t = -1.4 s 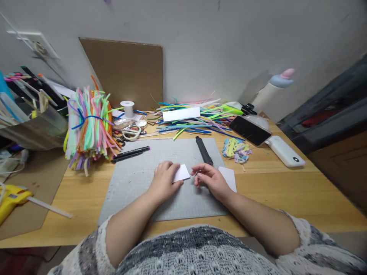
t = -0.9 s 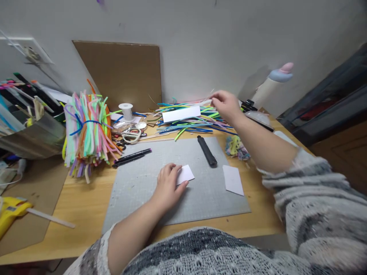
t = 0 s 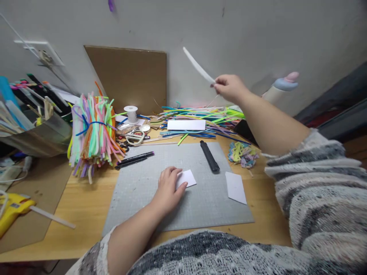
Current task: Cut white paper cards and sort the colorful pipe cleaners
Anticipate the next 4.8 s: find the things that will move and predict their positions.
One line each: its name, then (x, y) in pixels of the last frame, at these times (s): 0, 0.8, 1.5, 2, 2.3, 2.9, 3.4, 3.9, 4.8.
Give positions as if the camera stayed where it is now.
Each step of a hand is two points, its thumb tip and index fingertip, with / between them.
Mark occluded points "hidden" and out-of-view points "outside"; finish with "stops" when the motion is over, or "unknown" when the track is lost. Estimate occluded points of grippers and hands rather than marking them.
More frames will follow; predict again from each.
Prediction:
white pipe cleaner: (210, 79) (206, 196) (207, 199) (203, 188) (197, 169) (196, 135) (206, 143) (190, 141) (190, 143)
white pipe cleaner: (210, 79) (206, 196) (207, 199) (201, 192) (189, 174) (169, 180) (175, 183) (178, 190) (175, 194)
left hand: (185, 182)/(183, 170) (188, 179)/(187, 181) (189, 181)/(191, 180) (173, 162)/(173, 162) (172, 144)/(176, 140) (189, 137)/(180, 135) (196, 147)/(191, 143) (200, 147)/(193, 145) (195, 146)/(191, 145)
right hand: (214, 89)/(211, 91) (189, 187)/(190, 187) (189, 187)/(192, 190) (184, 177)/(187, 180) (186, 158)/(190, 165) (206, 142)/(191, 134) (206, 146)/(194, 142) (203, 147)/(200, 149) (202, 148)/(198, 151)

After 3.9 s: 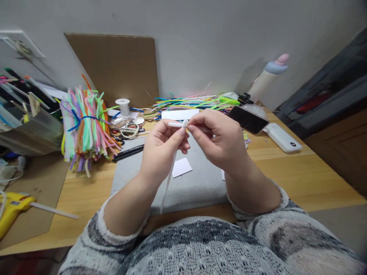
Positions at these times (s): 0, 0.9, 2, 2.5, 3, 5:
white pipe cleaner: (179, 125) (179, 126) (187, 139) (189, 152) (193, 149) (200, 163)
white pipe cleaner: (170, 170) (168, 175) (171, 185) (129, 192) (157, 195) (144, 210)
left hand: (189, 129)/(182, 129) (184, 129)/(181, 129) (157, 140)/(155, 142) (158, 156)/(152, 155) (165, 154)/(163, 153) (175, 162)/(172, 163)
right hand: (192, 129)/(189, 132) (191, 130)/(188, 134) (209, 138)/(206, 138) (219, 148)/(216, 149) (222, 148)/(223, 151) (225, 163)/(227, 170)

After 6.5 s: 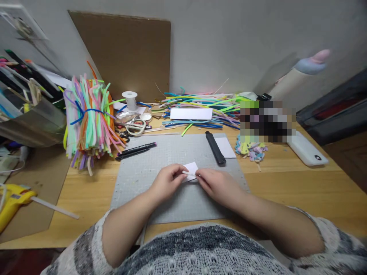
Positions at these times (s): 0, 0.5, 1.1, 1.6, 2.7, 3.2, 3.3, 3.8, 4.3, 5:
long white paper strip: (191, 114) (191, 114) (191, 114) (191, 113) (169, 107) stops
white pipe cleaner: (192, 175) (236, 186) (235, 184) (233, 182) (233, 182) (233, 182) (233, 181) (234, 182) (192, 154) (185, 163)
white pipe cleaner: (144, 231) (147, 152) (193, 110) hidden hidden hidden hidden hidden hidden hidden
light blue pipe cleaner: hidden hidden hidden hidden hidden (197, 118) (198, 118) (197, 132) (167, 208) (164, 211)
left hand: (186, 176)/(188, 173) (131, 130)/(127, 130) (184, 121)/(184, 118) (192, 119)/(199, 115) (191, 110)/(192, 112) (196, 122)/(197, 122) (197, 121)/(196, 120) (191, 134)/(187, 138) (185, 190)/(183, 197) (194, 166)/(188, 164)
right hand: (199, 178)/(197, 179) (212, 185)/(209, 187) (205, 182)/(203, 185) (204, 183)/(203, 185) (205, 185)/(203, 185) (204, 185)/(202, 185) (204, 184)/(202, 185) (203, 183)/(203, 186) (199, 161)/(192, 160) (187, 163)/(187, 170)

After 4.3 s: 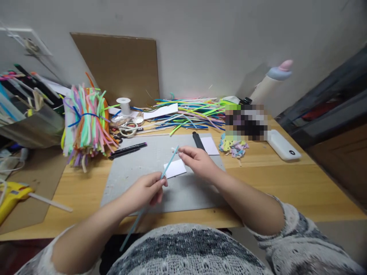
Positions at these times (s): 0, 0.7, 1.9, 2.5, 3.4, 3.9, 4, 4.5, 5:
small white paper card: (175, 168) (175, 168) (184, 151) (191, 145) stops
white pipe cleaner: (175, 150) (170, 159) (206, 182) (206, 182) (206, 182) (206, 182) (206, 182) (206, 182) (217, 154)
light blue pipe cleaner: (150, 197) (149, 201) (144, 188) (144, 190) (144, 192) (145, 193) (144, 193) (145, 194) (150, 179)
left hand: (167, 181)/(166, 188) (176, 161)/(173, 160) (157, 154)/(156, 144) (159, 155)/(160, 149) (160, 156)/(163, 150) (160, 155)/(162, 149) (160, 155)/(162, 149) (162, 156)/(164, 148) (162, 151)/(157, 135)
right hand: (179, 155)/(174, 155) (171, 158)/(172, 165) (181, 157)/(183, 147) (175, 157)/(173, 154) (180, 173)/(180, 174) (182, 174)/(186, 179) (195, 195)/(202, 200) (244, 233)/(227, 239) (217, 152)/(216, 154)

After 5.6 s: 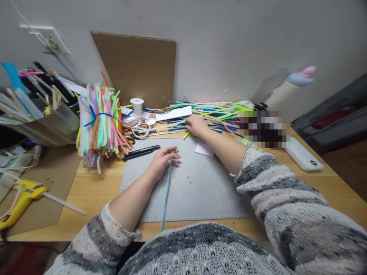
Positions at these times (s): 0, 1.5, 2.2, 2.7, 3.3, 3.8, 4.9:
light blue pipe cleaner: (167, 187) (178, 195) (192, 178) (211, 205) (213, 200) (213, 205) (197, 176)
light blue pipe cleaner: (181, 125) (181, 192) (194, 178) (212, 204) (214, 200) (215, 205) (198, 176)
left hand: (176, 155)/(177, 148) (178, 156)/(177, 151) (171, 149)/(169, 149) (188, 167)/(185, 162) (189, 171)/(191, 157) (190, 166)/(185, 166) (187, 174)/(189, 159)
right hand: (186, 126)/(185, 125) (173, 167)/(178, 169) (187, 169)/(182, 172) (184, 169)/(186, 173) (190, 164)/(192, 169) (185, 171)/(188, 175) (196, 178)/(193, 163)

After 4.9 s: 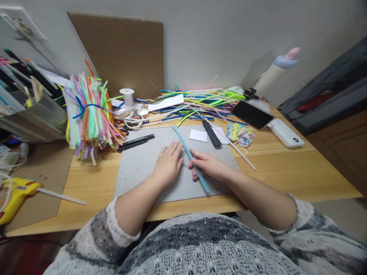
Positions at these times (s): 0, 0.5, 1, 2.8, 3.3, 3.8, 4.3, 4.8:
light blue pipe cleaner: (192, 159) (174, 162) (174, 133) (166, 152) stops
light blue pipe cleaner: (193, 159) (176, 162) (175, 133) (170, 153) stops
bundle of colorful pipe cleaners with blue tie: (90, 112) (90, 112) (90, 112) (39, 75) (124, 99) (199, 120) (209, 130) (204, 133)
left hand: (182, 159)/(183, 145) (175, 156)/(180, 146) (174, 160)/(173, 148) (48, 91)/(61, 93) unknown
right hand: (190, 161)/(187, 149) (180, 165)/(172, 157) (183, 168)/(177, 158) (185, 167)/(181, 165) (187, 161)/(184, 162) (213, 119)/(191, 124) (214, 136)/(195, 134) unknown

